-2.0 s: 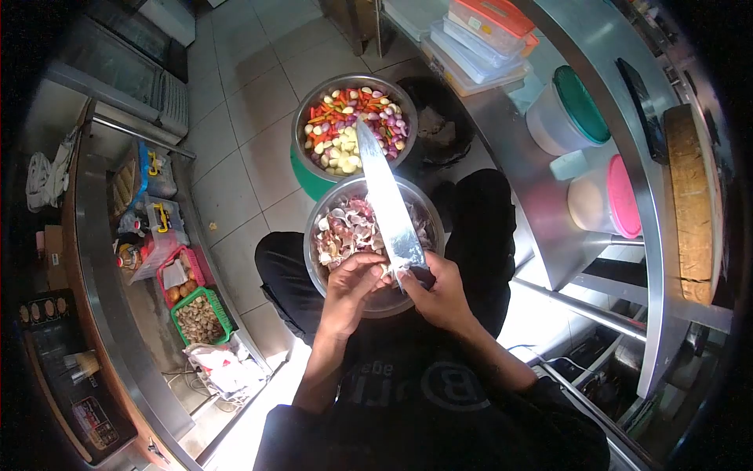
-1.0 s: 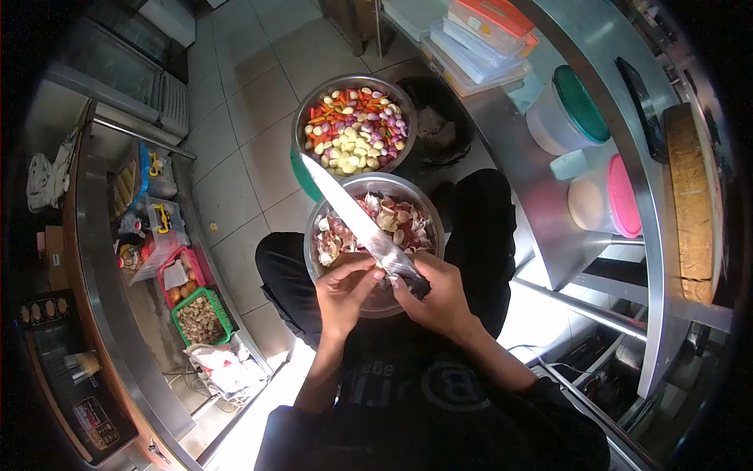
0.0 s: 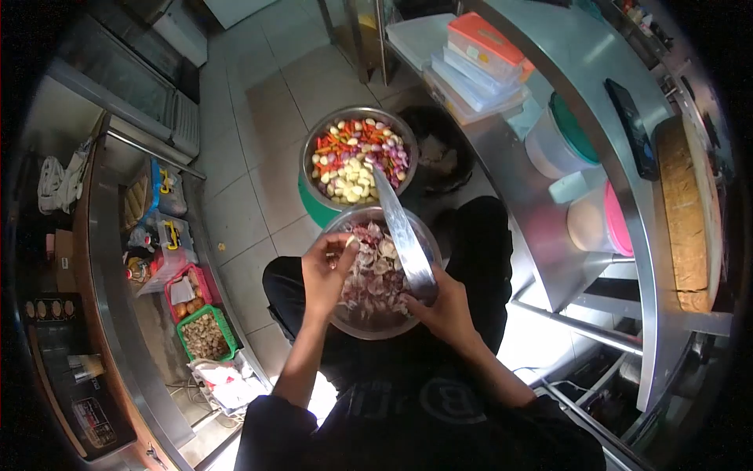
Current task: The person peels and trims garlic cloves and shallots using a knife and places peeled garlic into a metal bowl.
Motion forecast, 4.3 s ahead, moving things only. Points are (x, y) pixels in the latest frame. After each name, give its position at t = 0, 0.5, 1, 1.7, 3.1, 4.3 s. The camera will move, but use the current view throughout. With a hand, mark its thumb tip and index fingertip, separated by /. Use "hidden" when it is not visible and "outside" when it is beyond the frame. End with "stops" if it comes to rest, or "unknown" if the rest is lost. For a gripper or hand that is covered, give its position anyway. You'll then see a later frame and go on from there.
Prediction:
large kitchen knife: (404, 233) (419, 235) (414, 239) (396, 245) (359, 260) (367, 249)
left hand: (354, 245)/(351, 240) (375, 254)/(377, 244) (366, 287)/(366, 273) (390, 305)/(387, 286) (373, 293)/(376, 282) (383, 296)/(384, 277)
right hand: (407, 299)/(418, 274) (415, 292)/(427, 265) (413, 295)/(420, 269) (404, 301)/(410, 273) (401, 304)/(397, 289) (399, 302)/(403, 284)

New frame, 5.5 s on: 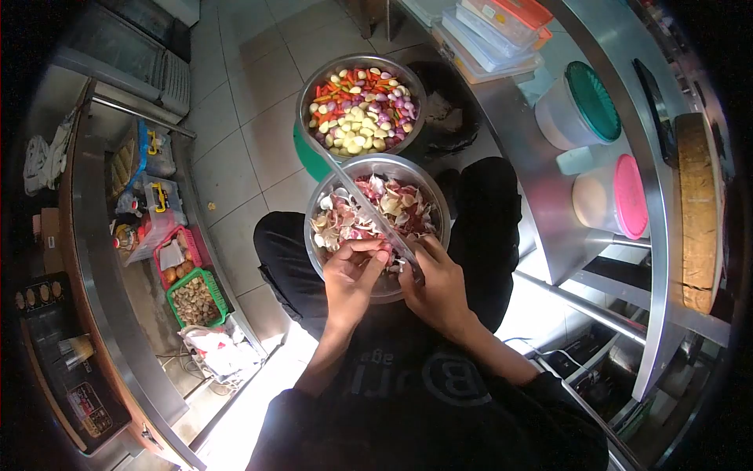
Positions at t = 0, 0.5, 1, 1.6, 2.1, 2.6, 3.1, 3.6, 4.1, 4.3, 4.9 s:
large kitchen knife: (367, 208) (381, 200) (403, 191) (409, 193) (384, 202) (389, 197) (403, 194) (424, 185) (437, 185) (450, 178) (378, 202)
left hand: (384, 256)/(380, 244) (399, 262)/(397, 247) (398, 264)/(398, 247) (389, 261)/(383, 239) (391, 267)/(384, 250) (394, 265)/(387, 250) (394, 267)/(392, 249) (394, 265)/(396, 249) (380, 264)/(389, 246) (376, 260)/(383, 241) (388, 269)/(377, 252)
right hand: (407, 268)/(401, 234) (408, 264)/(416, 241) (409, 260)/(416, 244) (423, 256)/(424, 241) (405, 269)/(411, 252) (407, 266)/(417, 250) (412, 263)/(411, 243) (410, 261)/(412, 254) (420, 249)/(418, 250) (430, 240)/(430, 238) (404, 267)/(411, 250)

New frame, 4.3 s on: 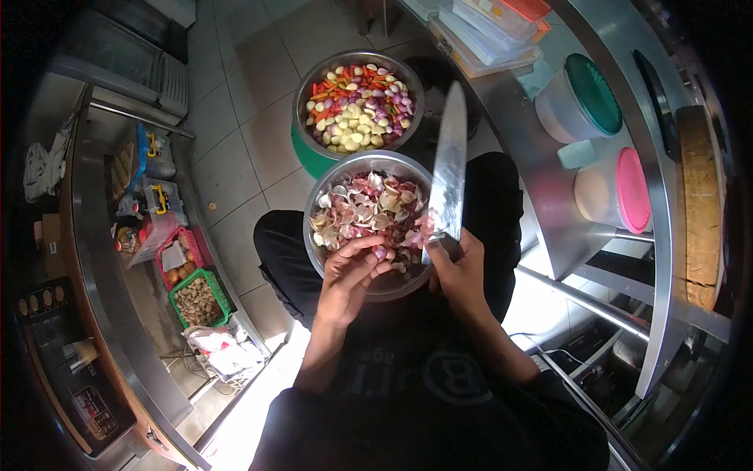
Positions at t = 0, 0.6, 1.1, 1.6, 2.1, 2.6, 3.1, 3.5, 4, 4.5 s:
large kitchen knife: (448, 174) (375, 200) (377, 200) (378, 199) (375, 198) (386, 190) (379, 195) (387, 192) (377, 198) (378, 199)
left hand: (374, 258)/(382, 239) (387, 267)/(375, 250) (390, 267)/(380, 252) (392, 265)/(381, 252) (389, 264)/(380, 252) stops
right hand: (429, 237)/(429, 235) (402, 266)/(409, 248) (403, 265)/(414, 255) (406, 266)/(413, 250) (406, 265)/(416, 253) (408, 260)/(414, 244) (406, 265)/(416, 252) (411, 262)/(418, 243) (407, 264)/(414, 249) (408, 267)/(412, 248)

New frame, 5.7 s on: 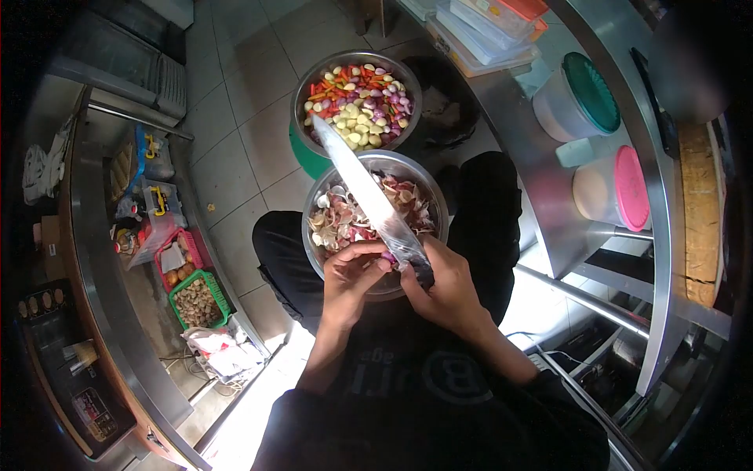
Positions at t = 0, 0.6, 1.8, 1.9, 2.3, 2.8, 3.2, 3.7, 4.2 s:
large kitchen knife: (372, 201) (375, 197) (402, 182) (405, 182) (420, 174) (368, 204) (379, 195) (400, 191) (413, 175)
small purple shallot: (388, 258) (391, 257) (381, 249) (380, 249) (382, 253) (383, 255) (386, 261) (349, 155) hidden
left hand: (386, 268)/(382, 249) (390, 267)/(387, 246) (373, 256)/(377, 235) (370, 255)/(376, 236) (372, 259)/(379, 240) (371, 259)/(377, 243) (380, 263)/(385, 245) (350, 158)/(345, 146) (404, 242)/(404, 235)
right hand: (405, 266)/(414, 249) (406, 264)/(415, 251) (414, 255)/(418, 238) (416, 253)/(419, 238) (420, 253)/(422, 236) (401, 267)/(408, 244) (411, 256)/(417, 237) (407, 259)/(416, 247) (401, 243)/(418, 222)

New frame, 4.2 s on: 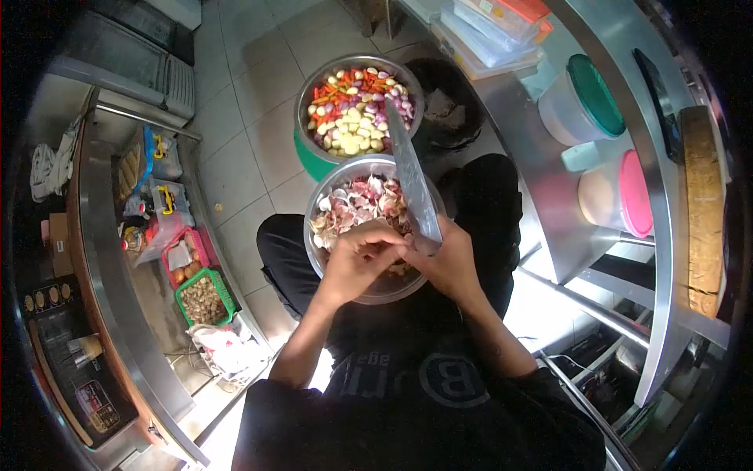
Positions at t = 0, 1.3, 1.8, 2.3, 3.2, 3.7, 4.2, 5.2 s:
large kitchen knife: (412, 180) (404, 183) (409, 182) (408, 184) (405, 187) (398, 183) (406, 179) (428, 177)
left hand: (401, 247)/(401, 239) (385, 270)/(389, 248) (374, 261)/(374, 244) (381, 271)/(379, 248) (389, 265)/(384, 236) (389, 263)/(389, 242) (392, 264)/(391, 250) (384, 255)/(383, 246)
right hand: (398, 247)/(417, 226) (422, 242)/(424, 238) (426, 240)/(429, 238) (427, 243)/(428, 240) (399, 255)/(402, 241) (398, 260)/(404, 240) (401, 263)/(406, 247) (403, 256)/(410, 242)

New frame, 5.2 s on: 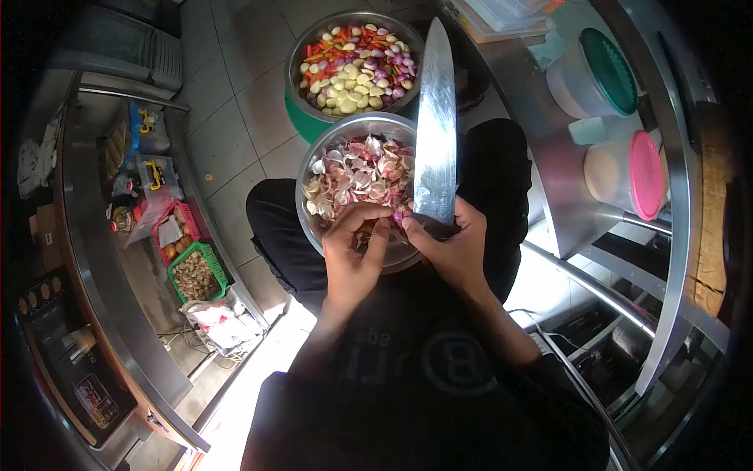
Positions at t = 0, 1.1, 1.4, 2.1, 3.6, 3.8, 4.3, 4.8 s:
large kitchen knife: (437, 135) (416, 142) (403, 149) (435, 135) (384, 144) (405, 137) (386, 145) (380, 152)
small reddish shallot: (399, 218) (386, 233) (387, 236) (362, 219) (379, 240) (381, 235) (385, 233) (388, 233)
left hand: (385, 223)/(385, 212) (378, 234)/(381, 219) (382, 241)/(388, 222) (370, 233)/(365, 215) (377, 248)/(372, 230) (380, 245)/(372, 228) (384, 241)/(375, 226) (385, 243)/(380, 227)
right hand: (408, 224)/(415, 208) (400, 236)/(406, 208) (400, 246)/(403, 212) (411, 231)/(420, 196) (391, 249)/(396, 212) (392, 244)/(402, 211) (395, 241)/(403, 210) (399, 246)/(404, 219)

